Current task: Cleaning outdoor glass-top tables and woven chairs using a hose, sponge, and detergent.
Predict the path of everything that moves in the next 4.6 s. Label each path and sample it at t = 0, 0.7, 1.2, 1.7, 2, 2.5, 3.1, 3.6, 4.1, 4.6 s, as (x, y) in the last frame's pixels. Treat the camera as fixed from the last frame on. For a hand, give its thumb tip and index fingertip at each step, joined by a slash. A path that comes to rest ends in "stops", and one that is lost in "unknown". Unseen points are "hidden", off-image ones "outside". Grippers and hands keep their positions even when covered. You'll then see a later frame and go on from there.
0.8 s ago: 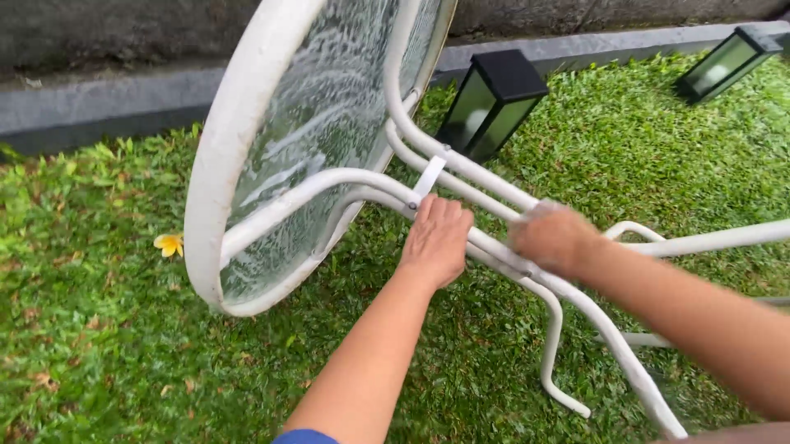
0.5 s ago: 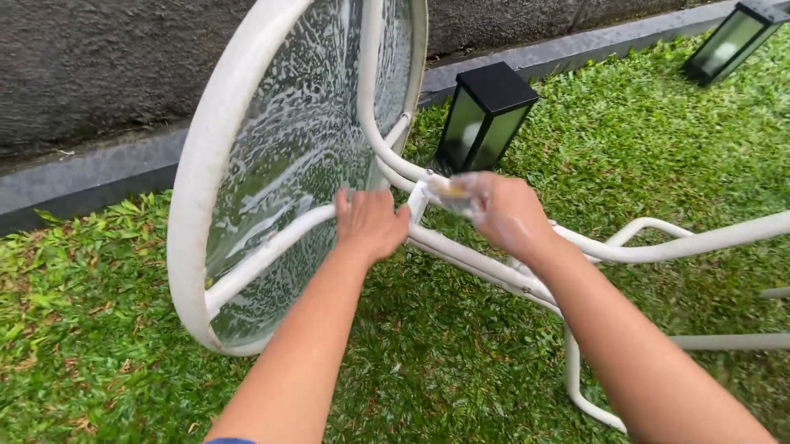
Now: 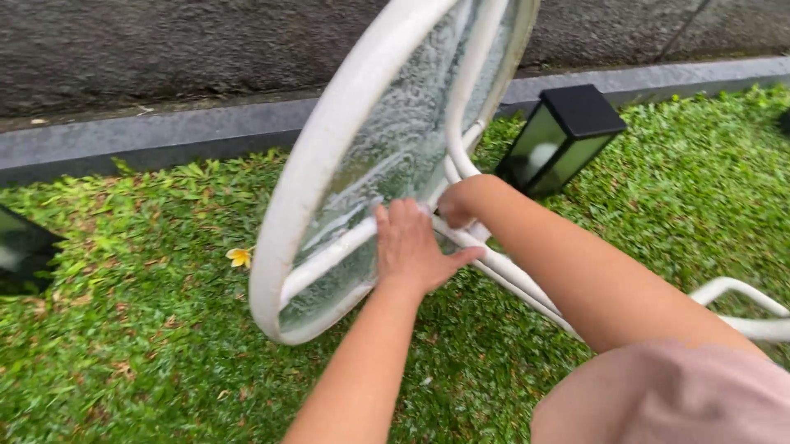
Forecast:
round white glass-top table: (444, 203) (453, 202) (461, 190) (459, 190) (468, 187) (479, 176) (489, 168) (460, 199) (385, 221) (376, 240)
soapy blue and yellow sponge: (523, 243) (515, 279) (505, 291) (420, 214) (417, 230) (385, 256) (439, 190) (407, 228) (339, 247) (343, 245)
left hand: (484, 253)/(417, 214) (437, 297)/(438, 250) (412, 323)/(396, 279) (376, 326)/(352, 294) (383, 319)/(358, 288) (371, 308)/(366, 269) (359, 281)/(327, 288) (329, 302)/(311, 272) (221, 146)/(204, 109) (192, 261)/(152, 195)
right hand: (474, 232)/(469, 227) (514, 317)/(506, 280) (504, 315)/(494, 293) (404, 232)/(403, 213) (416, 259)/(406, 245) (380, 251)/(390, 239) (439, 190)/(439, 188) (406, 230)/(406, 229) (330, 248)/(322, 249) (335, 243)/(333, 242)

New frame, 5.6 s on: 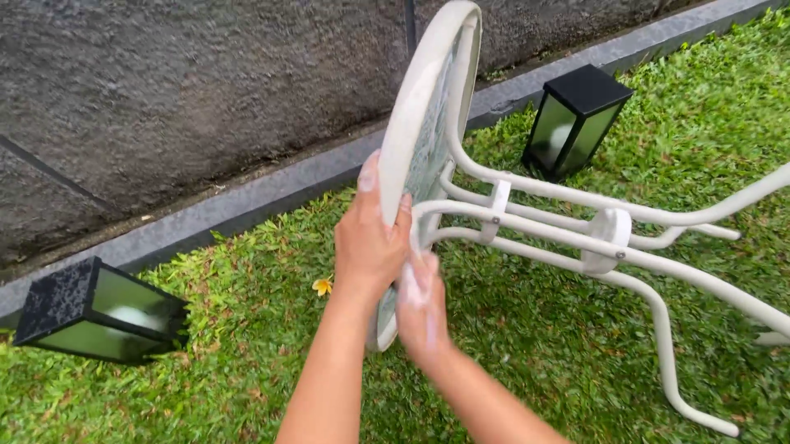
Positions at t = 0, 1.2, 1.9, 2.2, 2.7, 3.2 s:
round white glass-top table: (469, 203) (475, 181) (477, 174) (481, 166) (482, 176) (473, 182)
soapy blue and yellow sponge: (416, 265) (429, 179) (525, 186) (479, 175) (583, 205) (676, 216)
left hand: (405, 197)/(372, 149) (438, 133)/(436, 94) (433, 177)/(406, 134) (411, 186)/(385, 129) (518, 228)/(534, 191) (579, 231)/(578, 213)
right hand: (405, 262)/(397, 237) (438, 226)/(411, 194) (519, 211)/(507, 196) (481, 202)/(470, 174) (598, 230)/(579, 200) (675, 235)/(659, 213)

